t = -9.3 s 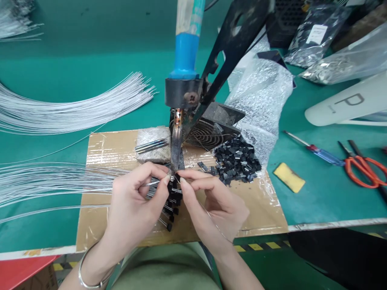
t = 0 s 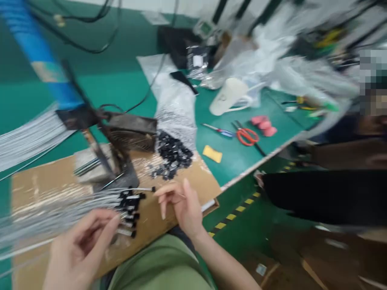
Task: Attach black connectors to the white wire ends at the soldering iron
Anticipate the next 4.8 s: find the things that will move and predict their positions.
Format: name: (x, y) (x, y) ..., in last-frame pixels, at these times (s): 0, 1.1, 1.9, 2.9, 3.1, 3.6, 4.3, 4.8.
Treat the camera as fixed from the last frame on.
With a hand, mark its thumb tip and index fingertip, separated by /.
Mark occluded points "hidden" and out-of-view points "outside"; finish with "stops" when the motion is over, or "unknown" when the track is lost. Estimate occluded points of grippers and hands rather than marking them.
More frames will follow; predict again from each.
white wire pair with connector end: (39, 244) (8, 264) (13, 259) (11, 261) (10, 263) (11, 269) stops
left hand: (118, 225)/(110, 224) (119, 219)/(121, 230) (121, 220)/(121, 231) (119, 221)/(123, 230) (119, 220)/(122, 228) stops
right hand: (180, 180)/(153, 198) (124, 218)/(121, 220) (127, 218)/(126, 223) (126, 214)/(127, 222) (127, 214)/(126, 220) (127, 213)/(126, 219) (125, 217)/(125, 218) (127, 217)/(125, 220)

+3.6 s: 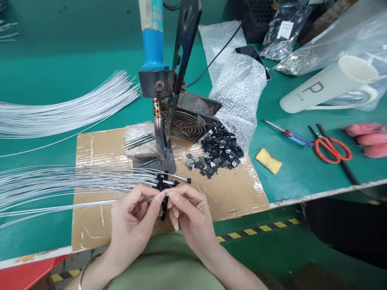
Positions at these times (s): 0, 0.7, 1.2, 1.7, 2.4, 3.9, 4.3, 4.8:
thin silver solder wire: (192, 201) (192, 202) (194, 203) (196, 201) (193, 204) (221, 196) (220, 194) (220, 206)
left hand: (160, 197)/(161, 203) (158, 195)/(158, 200) (159, 197)/(160, 202) (159, 198)/(161, 204) (159, 194)/(159, 198) (158, 189)/(158, 192) stops
right hand: (171, 194)/(168, 199) (168, 196)/(166, 197) (169, 197)/(167, 200) (170, 198)/(170, 203) (171, 194)/(166, 196) (192, 174)/(194, 176) (193, 171)/(192, 173) (199, 178)/(195, 177)

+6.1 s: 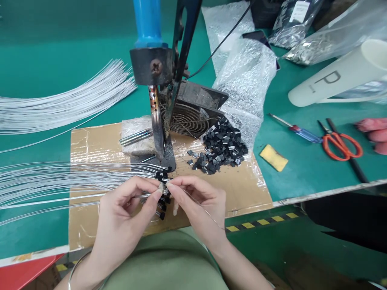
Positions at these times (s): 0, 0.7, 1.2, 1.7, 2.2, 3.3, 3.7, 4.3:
white wire pair with connector end: (82, 197) (83, 204) (78, 205) (85, 202) (76, 204) stops
thin silver solder wire: (202, 207) (206, 207) (218, 227) hidden hidden (200, 199) (200, 194) (200, 194)
left hand: (160, 192)/(160, 196) (161, 187)/(160, 192) (158, 181)/(157, 186) (158, 180)/(155, 185) (156, 180)/(154, 185) (155, 170)/(153, 174) (156, 164)/(155, 169) (154, 166)/(154, 169)
right hand: (167, 185)/(168, 187) (192, 183)/(173, 177) (201, 184)/(192, 194) unknown

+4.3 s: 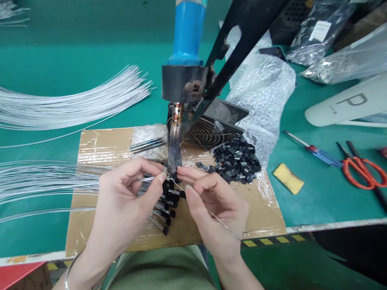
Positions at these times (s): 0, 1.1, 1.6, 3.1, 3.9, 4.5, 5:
thin silver solder wire: (213, 214) (213, 215) (212, 215) (208, 216) (204, 221) (201, 221) (201, 221)
right hand: (184, 189)/(192, 201) (184, 188)/(190, 199) (182, 187)/(188, 199) (182, 187)/(186, 197) (179, 191)/(181, 200) (178, 192)/(180, 198) (178, 189)/(180, 195)

